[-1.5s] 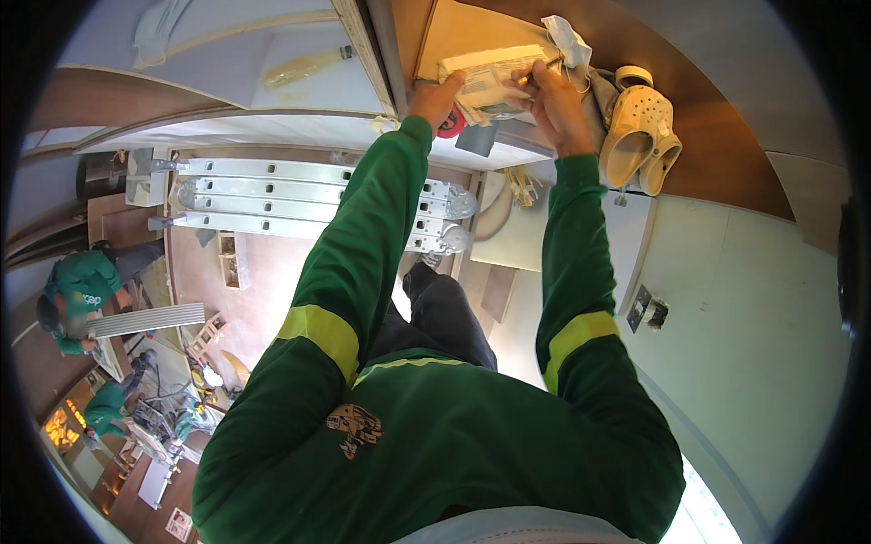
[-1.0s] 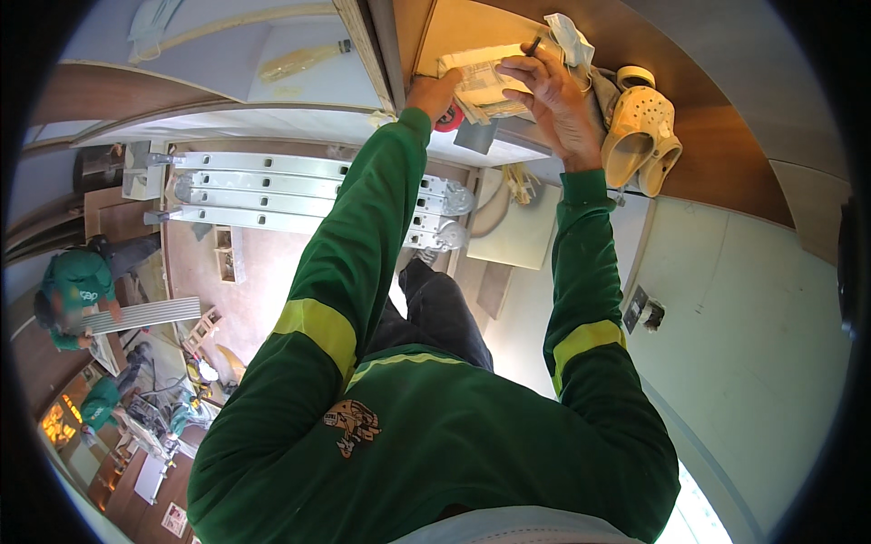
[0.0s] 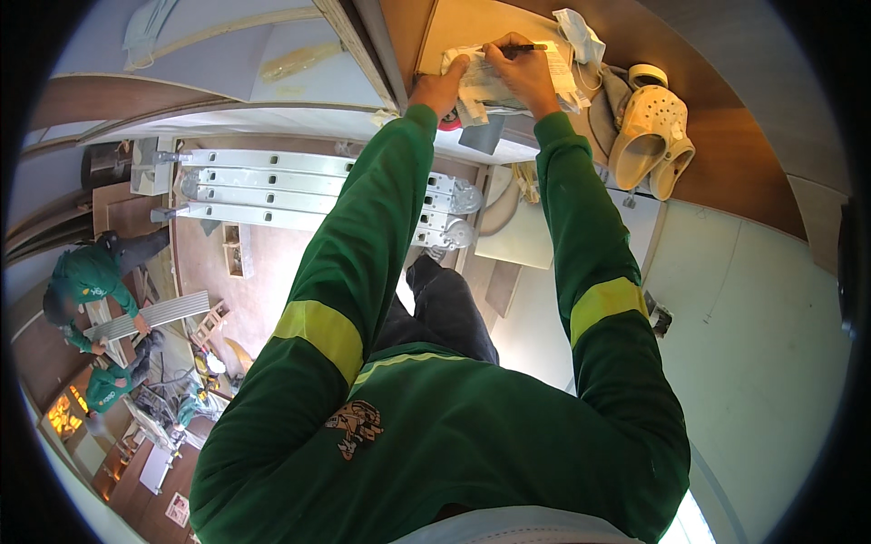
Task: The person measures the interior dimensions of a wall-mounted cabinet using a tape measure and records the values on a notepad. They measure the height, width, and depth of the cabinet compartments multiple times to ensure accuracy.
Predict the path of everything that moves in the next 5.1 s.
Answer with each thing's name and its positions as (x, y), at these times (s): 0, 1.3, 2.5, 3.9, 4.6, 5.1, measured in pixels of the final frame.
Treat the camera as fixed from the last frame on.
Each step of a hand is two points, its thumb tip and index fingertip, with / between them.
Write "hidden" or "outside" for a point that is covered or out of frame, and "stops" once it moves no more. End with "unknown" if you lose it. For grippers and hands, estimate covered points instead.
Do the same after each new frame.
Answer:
black pen: (521, 48) (523, 50) (530, 52) (536, 58) (559, 61) (455, 250)
red tape measure with yellow blade: (449, 121) (449, 121) (449, 121) (449, 121) (446, 134) (383, 265)
left hand: (464, 63)/(455, 79) (462, 60)/(455, 77) (463, 61)/(456, 78) (463, 61)/(454, 78) (466, 77)/(468, 106) (381, 234)/(394, 244)
right hand: (487, 50)/(490, 52) (490, 48)/(494, 52) (495, 52)/(499, 57) (504, 53)/(507, 56) (542, 46)/(533, 41) (452, 245)/(449, 247)

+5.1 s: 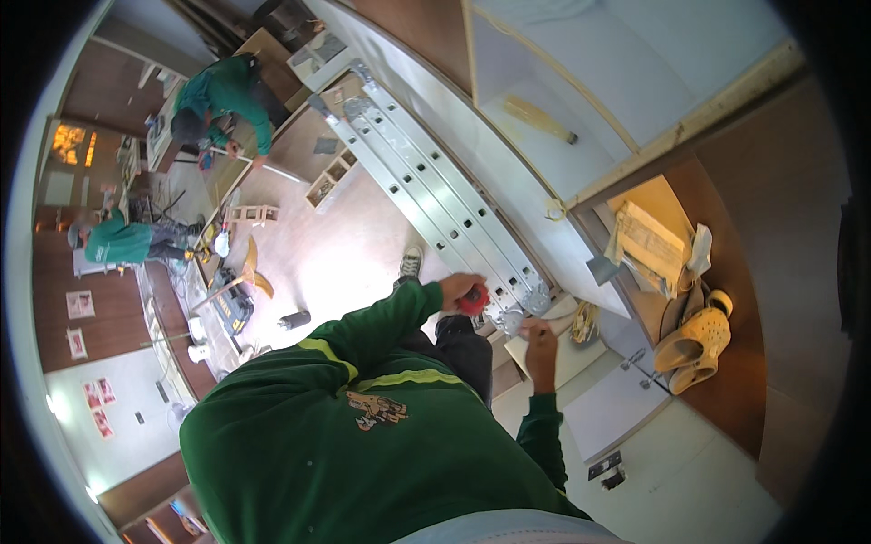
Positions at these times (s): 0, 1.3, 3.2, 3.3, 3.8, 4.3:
black pen: (533, 326) (485, 271) hidden hidden hidden hidden
left hand: (486, 276)/(488, 291) (452, 267)/(471, 276) unknown
right hand: (536, 321)/(529, 321) (467, 274)/(467, 280) unknown

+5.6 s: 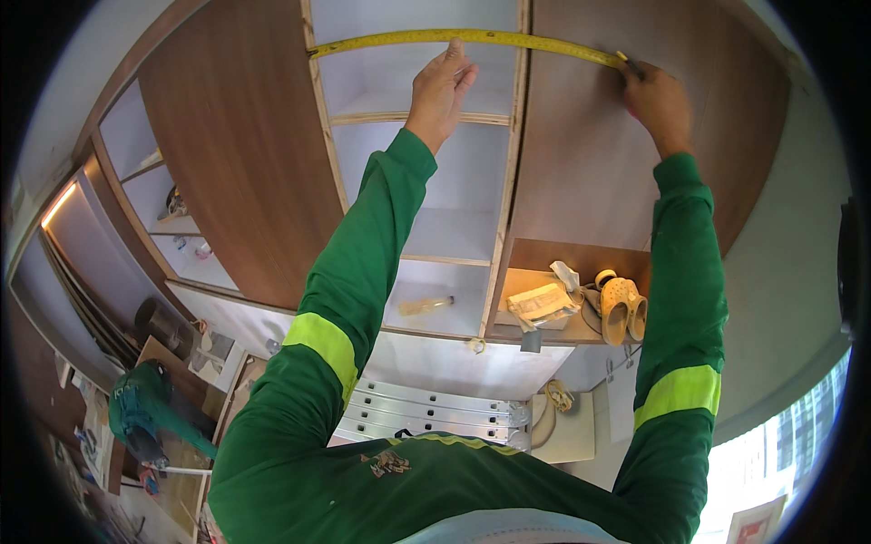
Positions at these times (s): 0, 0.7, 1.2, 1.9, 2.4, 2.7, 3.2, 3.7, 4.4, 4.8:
black pen: (630, 64) (626, 63) (612, 76) (619, 95) (631, 94) (613, 110) hidden hidden hidden hidden
red tape measure with yellow blade: (634, 84) (631, 88) (625, 136) (630, 153) (629, 143) (609, 164) (573, 142) (583, 120) hidden hidden
left hand: (457, 45)/(463, 51) (516, 35)/(514, 38) (515, 36)/(514, 42) (472, 35)/(476, 42) (330, 55)/(311, 60) (323, 44)/(309, 46) (306, 45)/(305, 44) (314, 47)/(310, 45) (322, 41)/(322, 38) unknown
right hand: (628, 66)/(633, 69) (628, 67)/(633, 76) (631, 98)/(633, 103) (633, 107)/(638, 121) (632, 100)/(641, 115) (606, 129)/(612, 127) (587, 127)/(588, 129) (595, 121)/(591, 123) (589, 81)/(591, 96) unknown

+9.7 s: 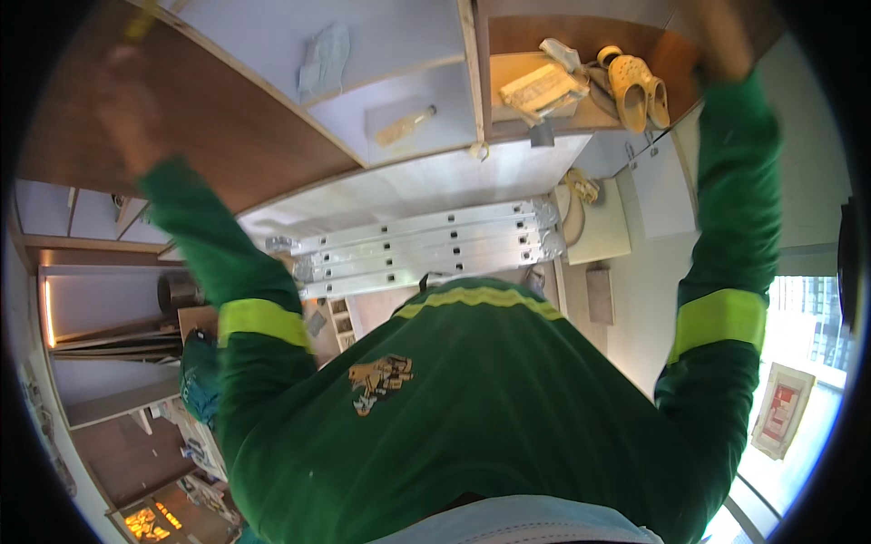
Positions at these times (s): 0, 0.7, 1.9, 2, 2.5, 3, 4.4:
black pen: hidden (527, 154) (528, 129) (525, 130) (523, 130) (526, 245) (598, 253)
red tape measure with yellow blade: outside (541, 164) (538, 145) (536, 145) (535, 146) (537, 265) (596, 280)
left hand: (128, 68)/(125, 52) (363, 159)/(363, 157) (435, 333)/(428, 330) (435, 340)/(429, 331) (434, 253)/(430, 253) (403, 232)/(425, 231) (527, 163)/(525, 183)
right hand: outside (531, 154)/(536, 159) (535, 137)/(537, 139) (533, 136)/(536, 140) (533, 135)/(535, 138) (523, 247)/(530, 254) (590, 253)/(587, 271)

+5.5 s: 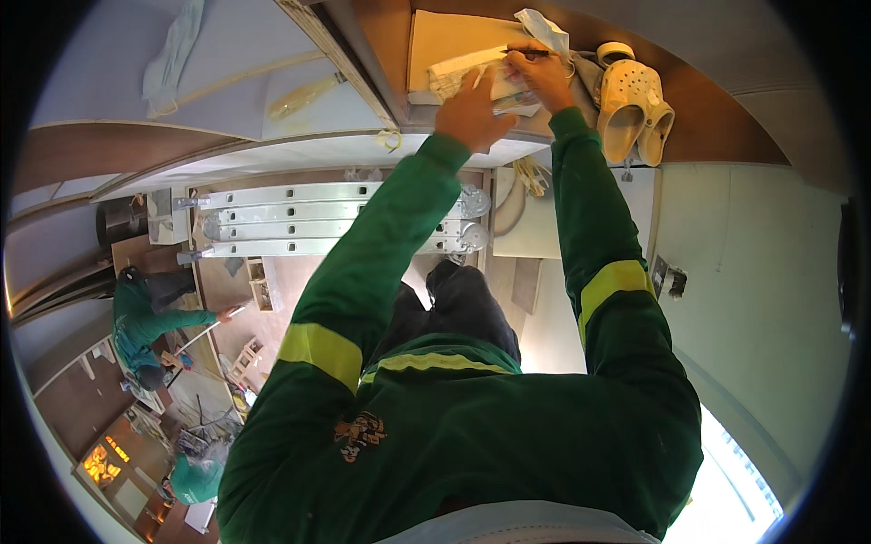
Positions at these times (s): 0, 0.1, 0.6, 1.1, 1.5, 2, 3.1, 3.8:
paper notepad: (487, 73) (487, 73) (487, 73) (487, 73) (487, 73) (481, 85) (325, 406) (363, 435)
black pen: (535, 53) (533, 52) (526, 53) (533, 52) (536, 54) (516, 51) (304, 382) hidden
red tape measure with yellow blade: hidden hidden hidden hidden hidden (457, 190) (320, 423) (390, 442)
left hand: (513, 120)/(490, 72) (509, 117)/(490, 70) (496, 123)/(488, 76) (498, 124)/(489, 76) (497, 124)/(490, 77) (477, 158)/(465, 139) (303, 417)/(319, 395) (369, 447)/(377, 437)
right hand: (512, 53)/(508, 53) (508, 54)/(506, 55) (504, 55)/(505, 57) (509, 55)/(510, 58) (510, 54)/(511, 59) (501, 60)/(494, 34) (309, 396)/(310, 383) outside

